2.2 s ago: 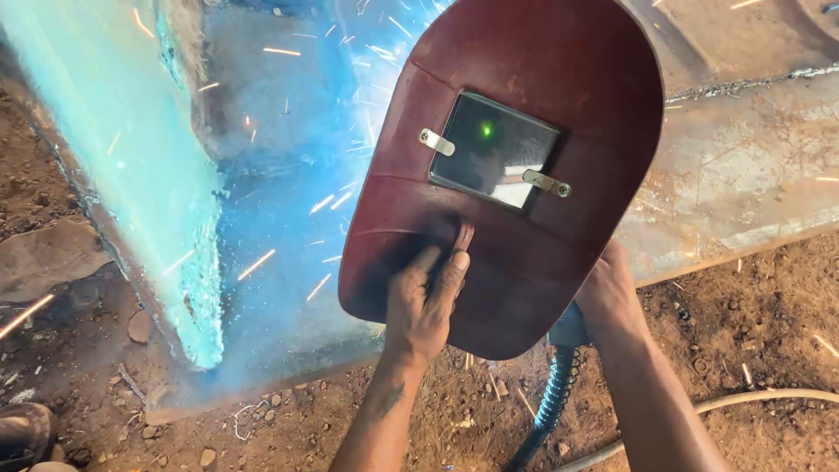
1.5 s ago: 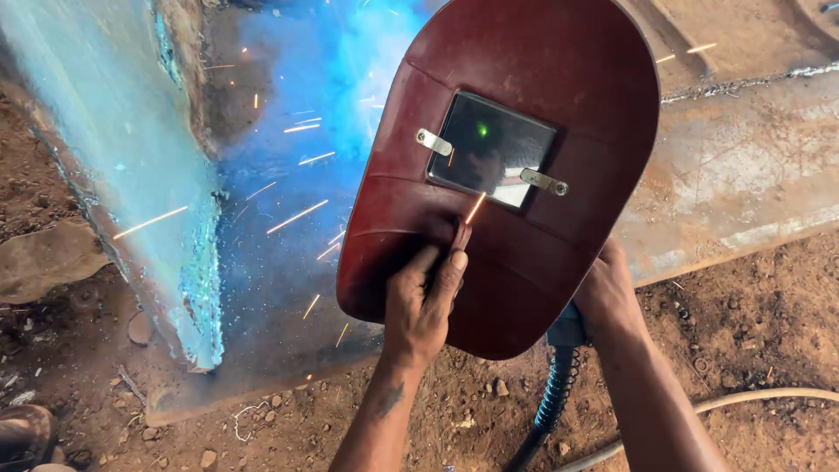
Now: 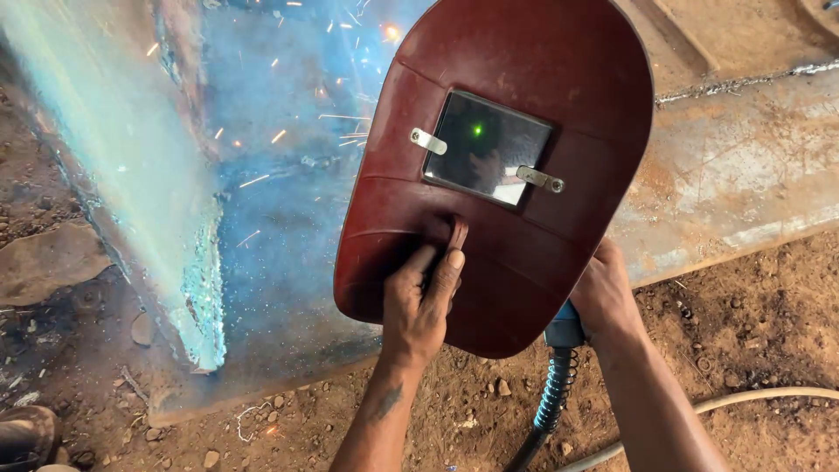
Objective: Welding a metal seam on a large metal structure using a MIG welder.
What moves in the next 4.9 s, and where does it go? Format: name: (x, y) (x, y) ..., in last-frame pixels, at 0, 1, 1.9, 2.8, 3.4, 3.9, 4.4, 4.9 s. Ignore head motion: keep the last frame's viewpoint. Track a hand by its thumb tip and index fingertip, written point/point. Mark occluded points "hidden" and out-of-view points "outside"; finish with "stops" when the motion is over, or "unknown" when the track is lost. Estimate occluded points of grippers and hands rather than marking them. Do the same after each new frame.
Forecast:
left hand: (459, 253)/(469, 230) (456, 253)/(467, 260) (454, 252)/(457, 274) (454, 253)/(461, 263) (452, 253)/(454, 276) stops

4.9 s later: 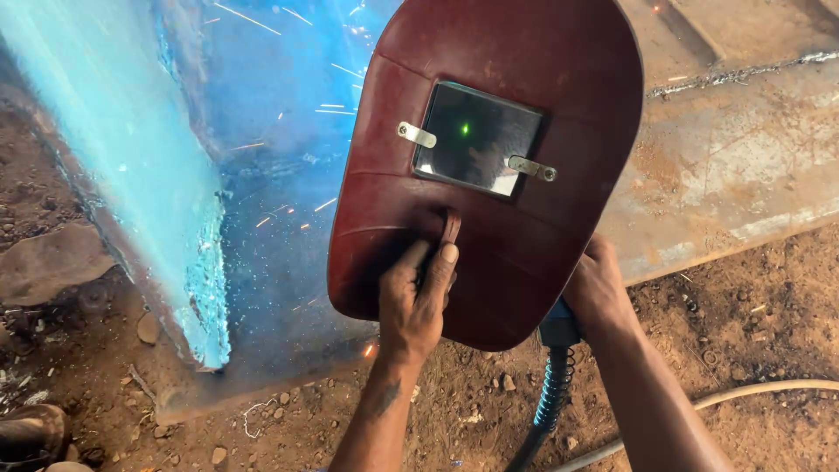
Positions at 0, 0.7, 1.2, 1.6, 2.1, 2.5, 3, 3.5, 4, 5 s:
dark red handheld welding shield: (482, 163) (479, 163) (479, 163) (477, 163) (477, 161) (475, 163) (475, 162) (475, 161) (474, 160) (279, 173)
blue-handled MIG welding torch: (560, 324) (559, 322) (557, 323) (557, 324) (557, 322) (554, 323) (556, 322) (553, 323) (553, 323) (584, 253)
left hand: (450, 248)/(449, 274) (448, 248)/(450, 273) (449, 246)/(451, 272) (447, 246)/(451, 269) (447, 247)/(443, 276) (445, 247)/(446, 274) (444, 248)/(447, 272) (444, 246)/(449, 269) (444, 245)/(446, 272) (315, 247)/(332, 249)
right hand: (543, 236)/(532, 241) (547, 234)/(533, 242) (542, 233)/(527, 240) (540, 233)/(525, 240) (542, 234)/(527, 241) (539, 238)/(526, 244) (541, 234)/(525, 235) (538, 236)/(523, 238) (538, 238)/(526, 240) (604, 227)/(587, 203)

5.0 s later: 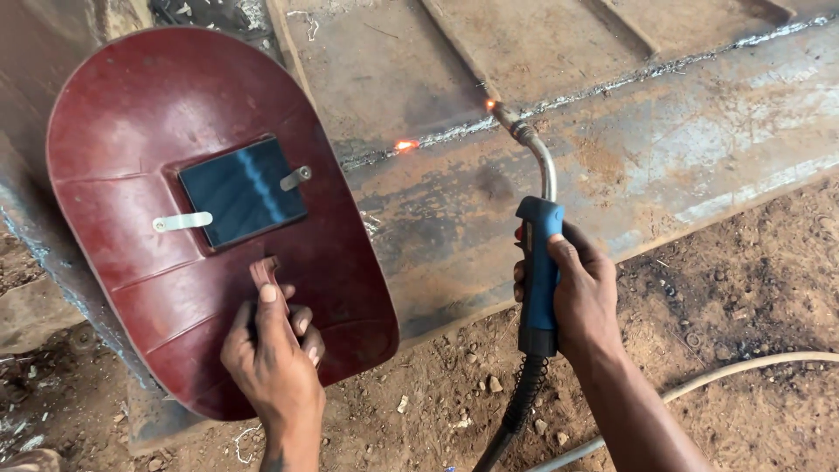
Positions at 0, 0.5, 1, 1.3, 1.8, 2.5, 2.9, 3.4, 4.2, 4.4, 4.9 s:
dark red handheld welding shield: (223, 220) (234, 230) (246, 223) (285, 205) (292, 207) (293, 199) (360, 191) (518, 196) (502, 189) (492, 199) (486, 206)
blue-handled MIG welding torch: (539, 262) (540, 265) (555, 258) (550, 254) (553, 252) (545, 250) (542, 247) (526, 410) (548, 397) (547, 392) (563, 366)
left hand: (266, 288)/(286, 286) (274, 297)/(298, 299) (284, 287)/(310, 295) (316, 274)/(338, 283) (325, 273)/(348, 283) (325, 268)/(350, 280) (369, 278)/(383, 272) (468, 294)/(482, 269) (460, 282)/(469, 255) stops
right hand: (553, 236)/(538, 212) (554, 240)/(537, 218) (572, 239)/(556, 211) (564, 231)/(552, 203) (567, 234)/(565, 208) (554, 231)/(560, 199) (549, 227)/(556, 197) (568, 222)/(552, 220) (576, 229)/(563, 225) (577, 224)/(564, 220) (572, 220)/(557, 225)

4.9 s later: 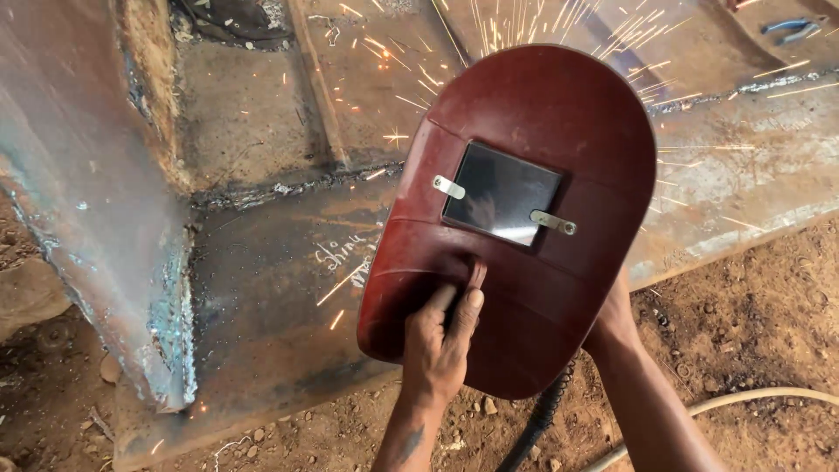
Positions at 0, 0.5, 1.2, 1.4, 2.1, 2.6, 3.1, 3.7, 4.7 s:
dark red handheld welding shield: (506, 220) (370, 196) (313, 172) (328, 185) (348, 186) (492, 215) (500, 205) (499, 203) (494, 199)
blue-handled MIG welding torch: (557, 384) (561, 277) (567, 284) (570, 281) (556, 277) (568, 330) (566, 339) (568, 337) (564, 332)
left hand: (478, 293)/(482, 270) (386, 270)/(392, 258) (333, 239)/(348, 254) (340, 240)/(348, 264) (356, 248)/(363, 271) (468, 270)/(465, 251) (469, 276)/(472, 250) (469, 272)/(471, 249) (464, 271)/(468, 249)
right hand: (577, 243)/(561, 246) (579, 256)/(567, 224) (586, 264)/(577, 230) (588, 259)/(576, 225) (572, 255)/(564, 224) (576, 251)/(559, 242) (566, 256)/(552, 262) (568, 254)/(552, 256) (570, 253)/(554, 249)

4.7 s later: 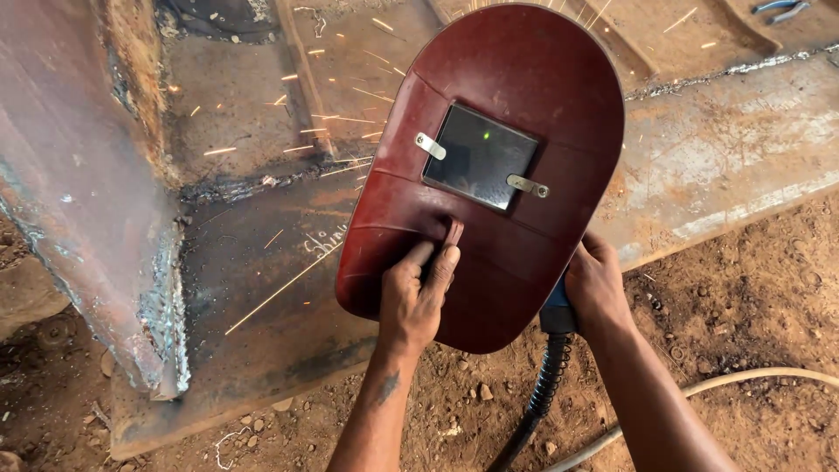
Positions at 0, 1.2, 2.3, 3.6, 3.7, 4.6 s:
left hand: (454, 248)/(459, 227) (452, 246)/(459, 235) (452, 246)/(456, 263) (450, 247)/(452, 264) (450, 246)/(454, 258) (447, 247)/(447, 269)

